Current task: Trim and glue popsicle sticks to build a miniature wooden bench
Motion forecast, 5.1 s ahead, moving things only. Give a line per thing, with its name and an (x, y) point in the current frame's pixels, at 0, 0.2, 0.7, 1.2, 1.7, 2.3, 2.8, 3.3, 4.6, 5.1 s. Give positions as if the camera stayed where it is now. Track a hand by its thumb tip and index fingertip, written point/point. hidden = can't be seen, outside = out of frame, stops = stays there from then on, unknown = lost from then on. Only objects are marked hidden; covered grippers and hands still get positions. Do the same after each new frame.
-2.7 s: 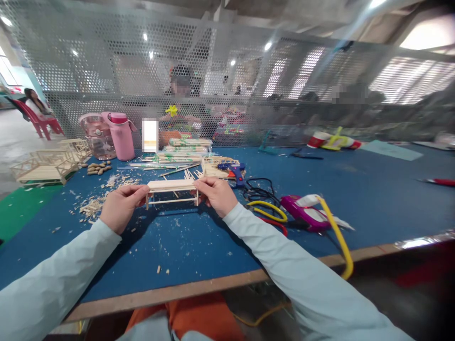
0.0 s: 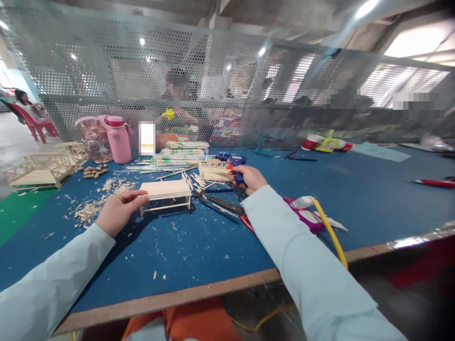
miniature wooden stick bench: (166, 193) (158, 189) stops
blue hot glue gun: (234, 164) (233, 161) (206, 177) (200, 181) (200, 181) (204, 179) (208, 180) stops
left hand: (151, 197)/(148, 195) (140, 186)/(139, 189) (140, 185)/(138, 188) (141, 185)/(139, 189) (141, 185)/(139, 189) (141, 185)/(139, 189) (140, 185)/(138, 189) (141, 185)/(139, 190) (141, 186)/(139, 189) (151, 200)/(140, 188)
right hand: (231, 169)/(229, 173) (222, 169)/(221, 165) (202, 183)/(200, 174) (197, 187)/(196, 176) (197, 188)/(197, 179) (201, 186)/(201, 178) (205, 186)/(203, 174) (205, 186)/(205, 173) stops

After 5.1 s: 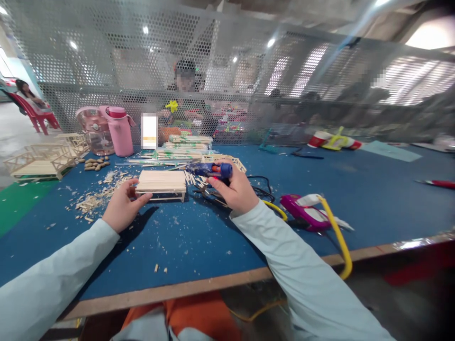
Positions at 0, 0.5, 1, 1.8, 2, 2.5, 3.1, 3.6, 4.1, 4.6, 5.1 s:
blue hot glue gun: (215, 171) (204, 181) (203, 184) (202, 183) (203, 183) (199, 184) (209, 180) (212, 180) (238, 158) (226, 173) (230, 176)
left hand: (153, 193)/(142, 181) (155, 189)/(154, 187) (156, 189)/(155, 189) (154, 188)/(156, 190) (154, 189)/(156, 190) (155, 188)/(156, 190) (154, 188)/(156, 190) (154, 188)/(156, 190) (149, 184)/(147, 172) (148, 190)/(140, 179) (141, 185)/(136, 190)
right hand: (209, 178)/(212, 166) (204, 188)/(204, 178) (202, 191)/(201, 181) (203, 191)/(201, 181) (202, 191)/(201, 182) (201, 192)/(200, 183) (210, 186)/(209, 181) (211, 186)/(210, 180) (235, 165)/(237, 160) (229, 177)/(226, 169) (187, 188)/(184, 189)

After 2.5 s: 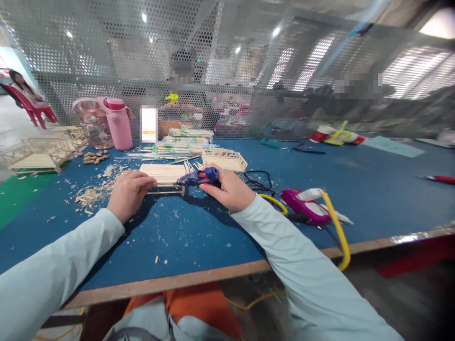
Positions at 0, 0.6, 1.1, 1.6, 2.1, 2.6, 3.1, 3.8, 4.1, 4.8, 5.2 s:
blue hot glue gun: (200, 177) (211, 174) (213, 173) (240, 152) (227, 168) (231, 170) stops
left hand: (155, 182)/(156, 184) (155, 182)/(156, 184) (154, 182)/(156, 184) (150, 178)/(148, 166) (148, 184)/(140, 173) (141, 178)/(137, 184) (141, 178)/(137, 188) (132, 173)/(134, 176) (139, 171)/(140, 172) (146, 173)/(140, 171) (145, 174)/(141, 175)
right hand: (202, 185)/(201, 177) (211, 180)/(210, 174) (212, 180)/(211, 174) (236, 159)/(239, 154) (230, 172)/(228, 164) (188, 182)/(184, 183) (187, 183)/(185, 184) (190, 191)/(189, 188) (187, 181)/(193, 190) stops

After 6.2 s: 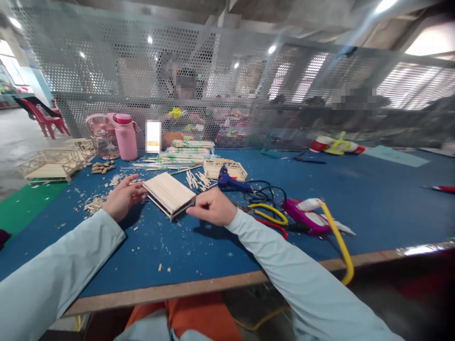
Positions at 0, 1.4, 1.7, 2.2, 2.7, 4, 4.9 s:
miniature wooden stick bench: (169, 194) (162, 192) (157, 186) (141, 171) (145, 175) (157, 192) (159, 193)
left hand: (141, 189)/(138, 176) (141, 197)/(142, 201) (135, 189)/(133, 191) (118, 180)/(117, 179) (122, 181)/(120, 181) (142, 207)/(136, 214) (145, 210)/(140, 216)
right hand: (187, 208)/(201, 216) (229, 211)/(230, 205) (230, 201)/(229, 202) (184, 182)/(186, 179) (191, 179)/(184, 178) (246, 179)/(247, 177) (214, 181)/(213, 183)

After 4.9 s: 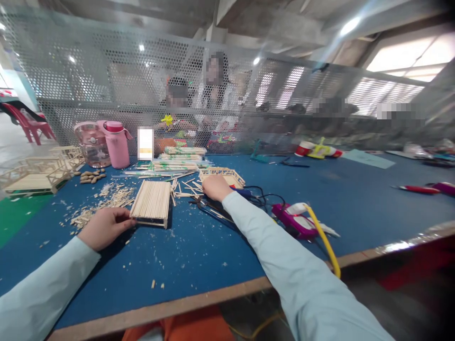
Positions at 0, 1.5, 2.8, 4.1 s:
right hand: (206, 188)/(206, 189) (206, 179)/(203, 178) (212, 199)/(208, 200) (177, 196)/(178, 195)

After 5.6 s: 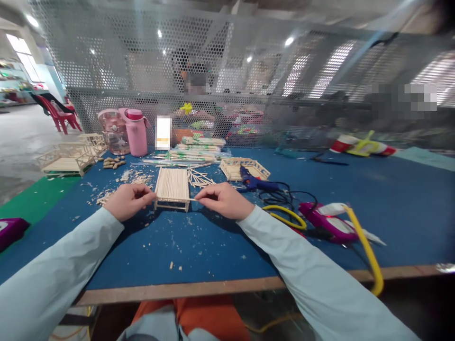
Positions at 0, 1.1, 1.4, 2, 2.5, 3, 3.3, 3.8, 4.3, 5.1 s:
thin wooden stick: (178, 199) (181, 200) (180, 200) (190, 181) (178, 186) (180, 190) (173, 182) (178, 186) (175, 194) (171, 199)
left hand: (156, 195)/(153, 201) (159, 164)/(162, 163) (148, 160)/(153, 160) (133, 167)/(135, 167) (163, 189)/(164, 188) (163, 189)/(165, 190) (155, 183)/(157, 183) (141, 171)/(146, 167) (158, 204)/(153, 194) (157, 198)/(157, 197)
right hand: (201, 200)/(195, 202) (200, 201)/(196, 204) (199, 201)/(194, 203) (208, 185)/(203, 187) (222, 171)/(214, 168) (193, 192)/(195, 198) (215, 172)/(213, 153) (194, 193)/(193, 195) (193, 196)/(188, 198) (189, 200)/(184, 202)

